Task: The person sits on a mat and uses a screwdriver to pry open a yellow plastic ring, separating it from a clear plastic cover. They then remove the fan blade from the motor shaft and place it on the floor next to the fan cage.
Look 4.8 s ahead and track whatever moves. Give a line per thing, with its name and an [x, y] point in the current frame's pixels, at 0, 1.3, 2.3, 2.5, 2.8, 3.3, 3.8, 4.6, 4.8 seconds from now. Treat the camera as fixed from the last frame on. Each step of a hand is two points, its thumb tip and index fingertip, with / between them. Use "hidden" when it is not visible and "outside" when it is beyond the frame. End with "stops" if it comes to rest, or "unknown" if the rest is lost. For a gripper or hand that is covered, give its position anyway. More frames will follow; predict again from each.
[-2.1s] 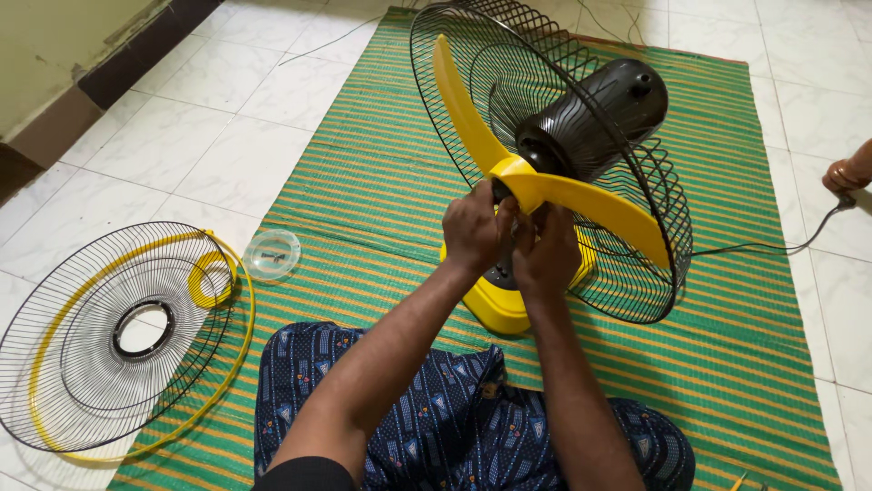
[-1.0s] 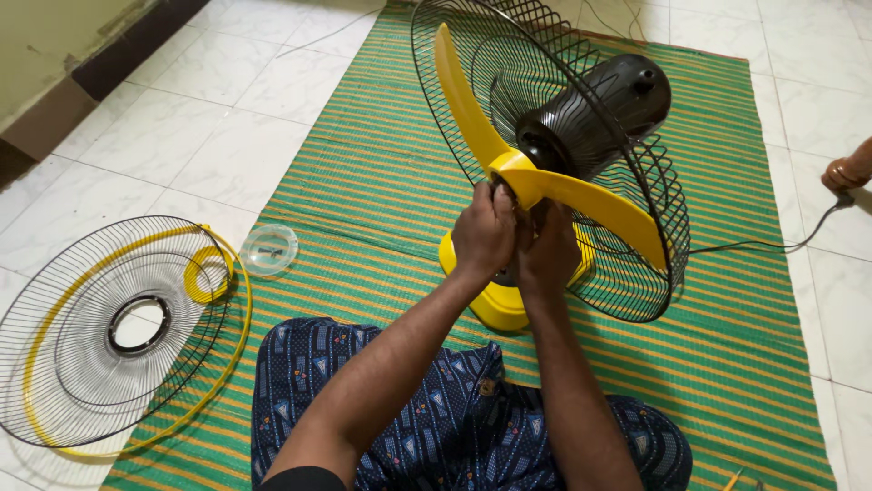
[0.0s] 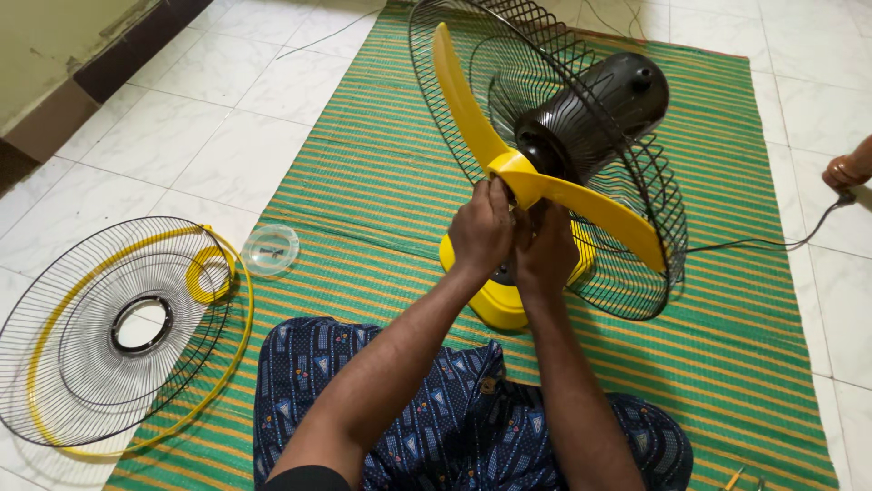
left hand: [499, 181]/[500, 190] [502, 190]/[494, 197] [504, 177]/[512, 191] [493, 175]/[512, 214] [485, 176]/[504, 209] [501, 188]/[492, 189] [493, 177]/[508, 196] [493, 176]/[509, 208] [493, 175]/[508, 218]

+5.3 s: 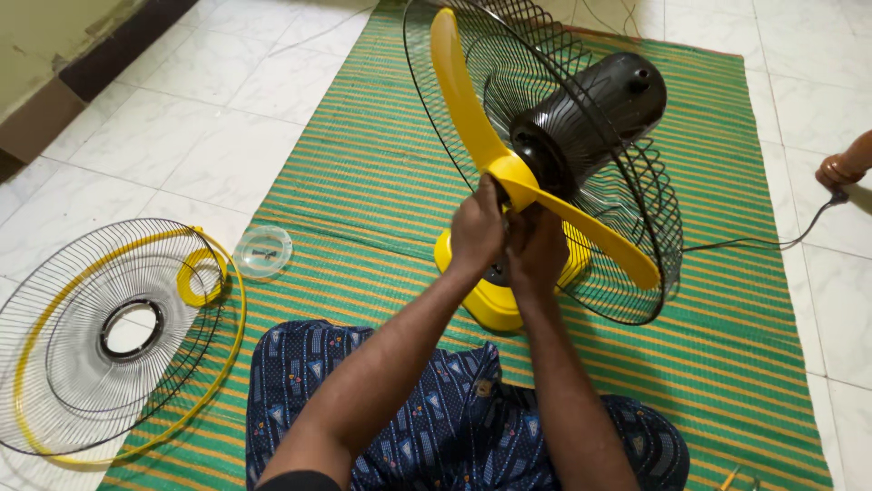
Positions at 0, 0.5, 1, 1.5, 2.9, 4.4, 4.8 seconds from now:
left hand: [488, 172]/[503, 196] [488, 177]/[507, 206] [507, 209]/[494, 187] [504, 200]/[477, 184] [490, 188]/[480, 193] [492, 189]/[492, 194] [505, 202]/[480, 182]
right hand: [513, 209]/[535, 203] [516, 215]/[536, 201] [536, 204]/[532, 210] stops

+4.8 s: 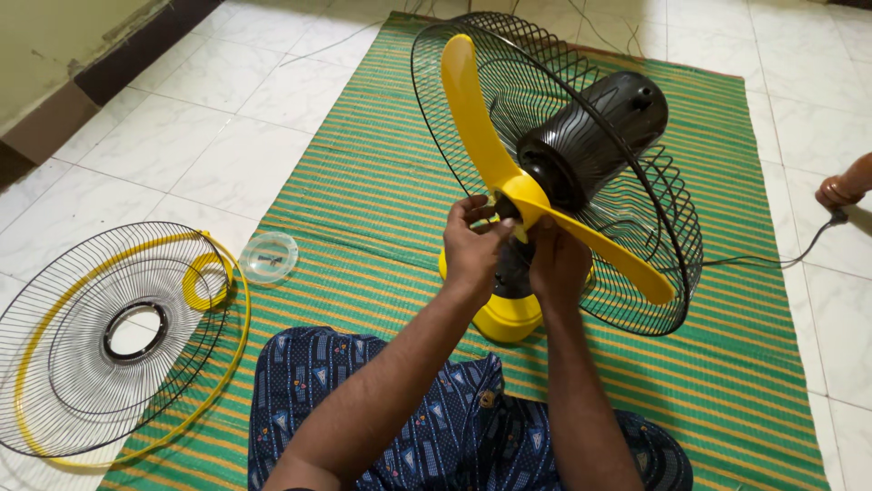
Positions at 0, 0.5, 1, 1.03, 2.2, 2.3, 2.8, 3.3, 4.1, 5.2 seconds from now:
black round blade cap: [504, 209] [499, 209] [479, 231] [474, 233] [303, 267] [295, 262] [302, 267] stops
left hand: [511, 214]/[486, 194] [508, 217]/[486, 194] [490, 227]/[489, 210] [485, 228]/[483, 213] [306, 276]/[298, 278] [296, 273]/[288, 275] [268, 395]/[261, 403] [262, 424]/[261, 434] [476, 271]/[470, 260] [511, 204]/[514, 200]
right hand: [548, 216]/[537, 227] [546, 216]/[535, 228] [538, 218]/[535, 223] [538, 219]/[536, 222] [430, 265]/[420, 269] [432, 262]/[422, 266] [489, 242]/[463, 241] [521, 230]/[492, 228] [551, 234]/[540, 227] [536, 222]/[545, 209]

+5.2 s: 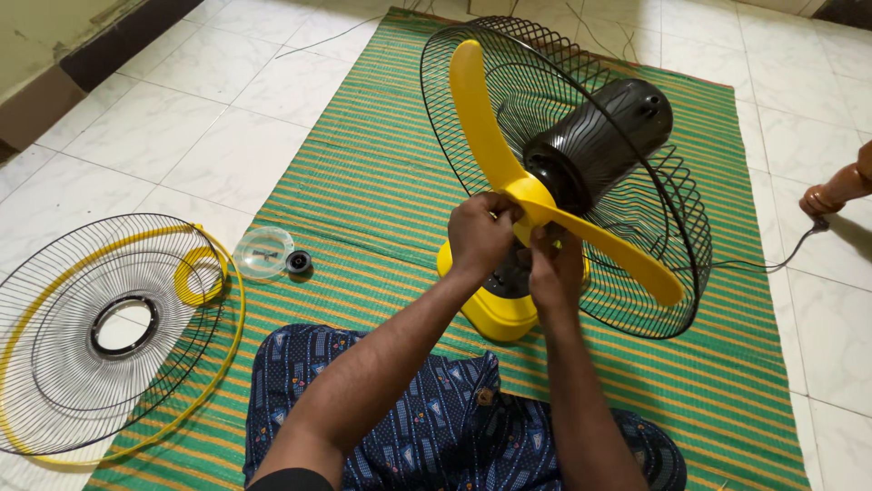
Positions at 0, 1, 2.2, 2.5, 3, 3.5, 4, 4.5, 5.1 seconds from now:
yellow fan blade: [531, 203] [534, 203] [528, 199] [533, 203] [538, 206] [538, 206] [533, 208] [539, 214] [540, 219]
black and yellow table fan body: [572, 160] [580, 155] [587, 184] [579, 148] [576, 148] [573, 157] [585, 133] [572, 161] [571, 161]
left hand: [513, 208]/[515, 205] [522, 207]/[545, 163] [524, 224]/[518, 189] [527, 217]/[529, 176] [524, 215]/[527, 184] [524, 218]/[531, 179] [521, 223]/[522, 190] [519, 211]/[528, 177] [522, 218]/[529, 183]
right hand: [537, 227]/[545, 215] [520, 239]/[538, 213] [549, 243]/[564, 224] [543, 242]/[563, 224] [539, 240]/[552, 218] [539, 239]/[548, 220] [537, 240]/[550, 222] [528, 238]/[543, 224] [530, 237]/[538, 227]

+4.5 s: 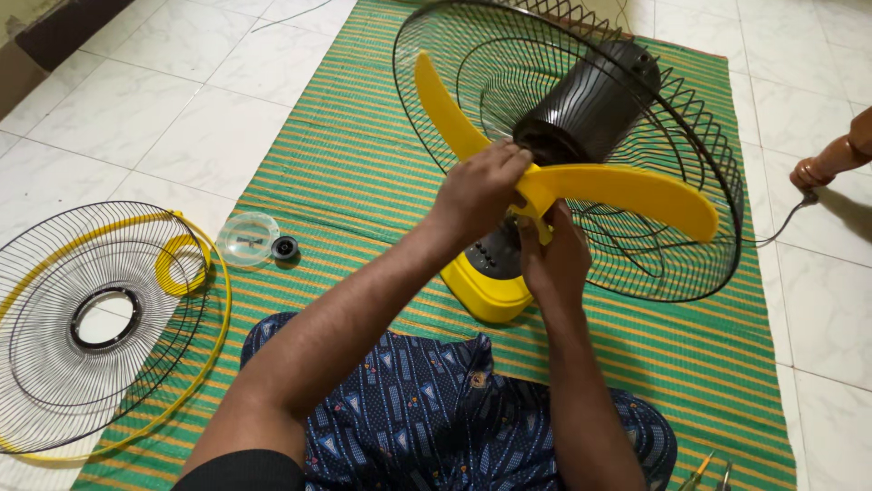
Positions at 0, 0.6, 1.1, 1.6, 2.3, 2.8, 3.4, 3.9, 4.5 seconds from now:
yellow fan blade: [534, 188] [536, 194] [528, 183] [533, 190] [533, 191] [524, 194] [522, 197] stops
left hand: [514, 186]/[523, 150] [517, 193]/[524, 156] [516, 198]/[520, 163] [518, 200]/[532, 163] [516, 208]/[540, 178] [514, 213]/[529, 183] [509, 216]/[522, 186] [515, 214]/[521, 192] [509, 215]/[519, 193]
right hand: [524, 214]/[539, 199] [526, 213]/[534, 202] [531, 215]/[541, 202] [528, 213]/[536, 205] [523, 217]/[571, 181] [510, 223]/[552, 185] [507, 222]/[546, 188] [504, 227]/[543, 187] [501, 235]/[539, 192]

